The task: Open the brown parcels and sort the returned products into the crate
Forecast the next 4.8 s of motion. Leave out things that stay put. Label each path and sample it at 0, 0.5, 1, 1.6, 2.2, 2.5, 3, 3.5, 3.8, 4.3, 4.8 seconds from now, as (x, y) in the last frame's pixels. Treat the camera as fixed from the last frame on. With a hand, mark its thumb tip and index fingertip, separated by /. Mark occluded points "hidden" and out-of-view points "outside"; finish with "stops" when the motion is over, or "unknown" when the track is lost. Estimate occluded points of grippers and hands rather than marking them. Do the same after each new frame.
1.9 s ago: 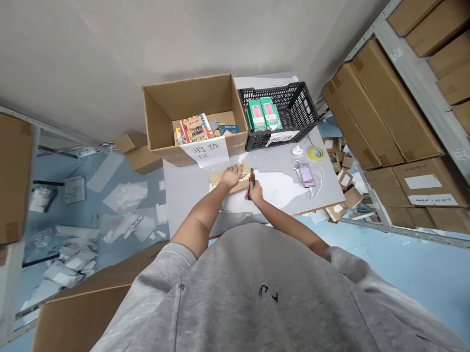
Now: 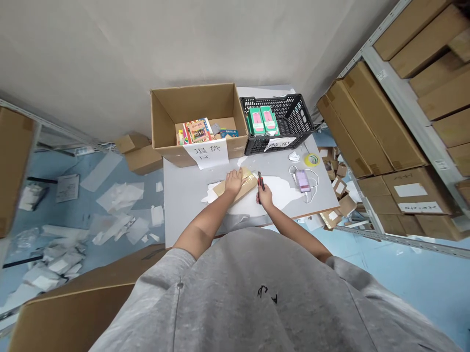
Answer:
red utility knife: (260, 185) (258, 176) (256, 168) (262, 184) (261, 183) (261, 184) (261, 184) (250, 182) (255, 183) stops
left hand: (247, 180)/(242, 169) (250, 184)/(248, 172) (255, 188)/(248, 177) (254, 189)/(248, 179) (254, 189)/(249, 179) (253, 188)/(250, 181) (246, 192)/(248, 170) (235, 178)/(217, 172) (232, 177)/(220, 167) (222, 189)/(204, 190) (242, 188)/(238, 175)

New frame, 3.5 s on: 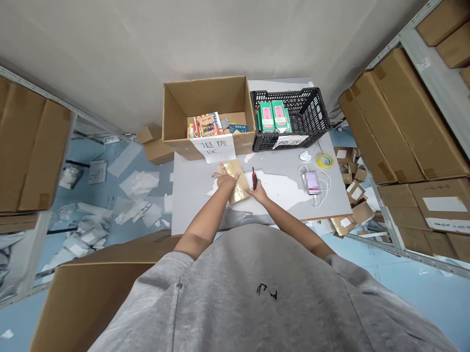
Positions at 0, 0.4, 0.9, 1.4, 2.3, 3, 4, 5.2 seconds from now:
small brown cardboard parcel: (236, 182) (235, 184) (235, 187) (234, 187) (232, 186) (233, 188) (234, 189) (235, 192)
red utility knife: (254, 180) (260, 181) (260, 181) (258, 179) (252, 190) (253, 187) (258, 174) (264, 191)
left hand: (240, 175)/(223, 168) (236, 173)/(226, 163) (226, 185)/(209, 184) (246, 186)/(243, 172) (246, 181)/(244, 171) (247, 178)/(243, 172) (254, 198)/(250, 183) (257, 195)/(251, 187)
right hand: (245, 189)/(253, 181) (248, 189)/(257, 184) (248, 190)/(256, 183) (250, 188)/(257, 182) (250, 191)/(258, 184) (250, 187)/(257, 182) (249, 181)/(254, 179) (263, 193)/(261, 185)

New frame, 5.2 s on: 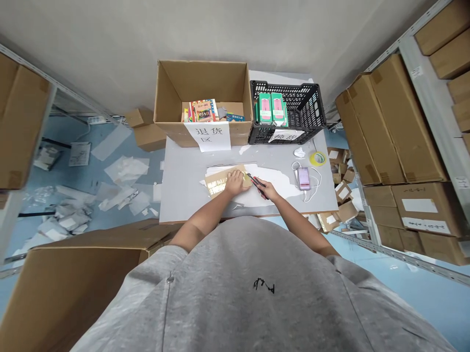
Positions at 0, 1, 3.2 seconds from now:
left hand: (249, 187)/(244, 178) (232, 192)/(228, 180) (205, 185)/(207, 177)
right hand: (255, 184)/(254, 177) (260, 183)/(262, 173) (242, 182)/(245, 170)

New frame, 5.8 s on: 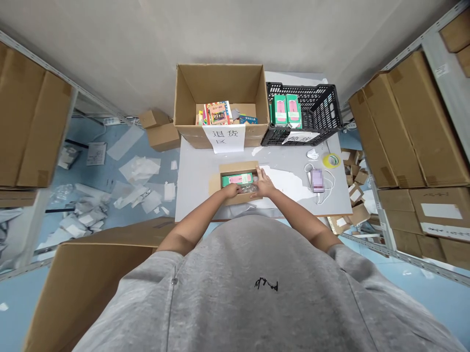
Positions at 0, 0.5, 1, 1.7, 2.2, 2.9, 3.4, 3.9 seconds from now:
small brown cardboard parcel: (239, 183) (240, 182) (240, 181) (240, 183) (241, 193) stops
green and pink product box: (238, 180) (241, 179) (241, 181) (242, 179) (240, 169) (242, 168) (246, 173) (246, 173)
left hand: (241, 192)/(241, 195) (240, 184)/(240, 182) (243, 187)/(241, 179) (237, 187)/(244, 173) (237, 176)/(235, 155) (246, 173)/(234, 159) (248, 172)/(240, 162) (238, 160)/(238, 151)
right hand: (251, 198)/(252, 186) (251, 198)/(253, 187) (251, 199)/(251, 172) (250, 199)/(250, 170) (243, 186)/(250, 159) (241, 189)/(249, 166) (247, 181)/(247, 163) (244, 183)/(250, 160)

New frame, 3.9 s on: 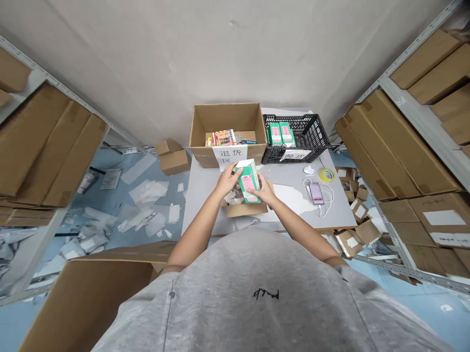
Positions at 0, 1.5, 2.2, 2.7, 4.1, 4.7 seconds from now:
pink bottle: hidden hidden hidden hidden (240, 173) (222, 162)
left hand: (242, 169)/(241, 164) (241, 173)/(240, 174) (234, 170)/(236, 167) (244, 174)/(246, 176) (238, 169)/(233, 164) (207, 157)/(209, 154)
right hand: (247, 190)/(252, 171) (251, 193)/(252, 176) (256, 192)/(256, 173) (262, 190)/(258, 172) (259, 192)/(257, 173) (253, 190)/(257, 174)

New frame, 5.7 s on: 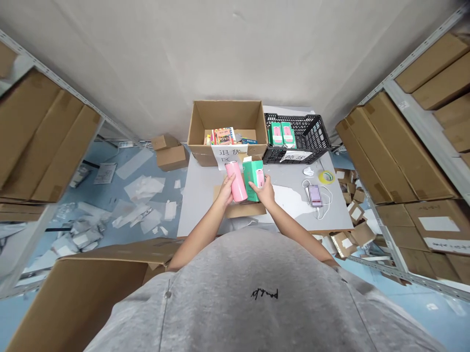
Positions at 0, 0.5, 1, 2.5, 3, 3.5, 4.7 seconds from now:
pink bottle: (236, 182) (237, 181) (237, 180) (236, 179) (236, 179) (229, 162) (234, 155)
left hand: (236, 175)/(237, 175) (240, 176)/(239, 174) (239, 179)/(238, 176) (236, 177)/(238, 176) (236, 176)/(238, 175) (226, 157)/(234, 158) (243, 157)/(228, 148)

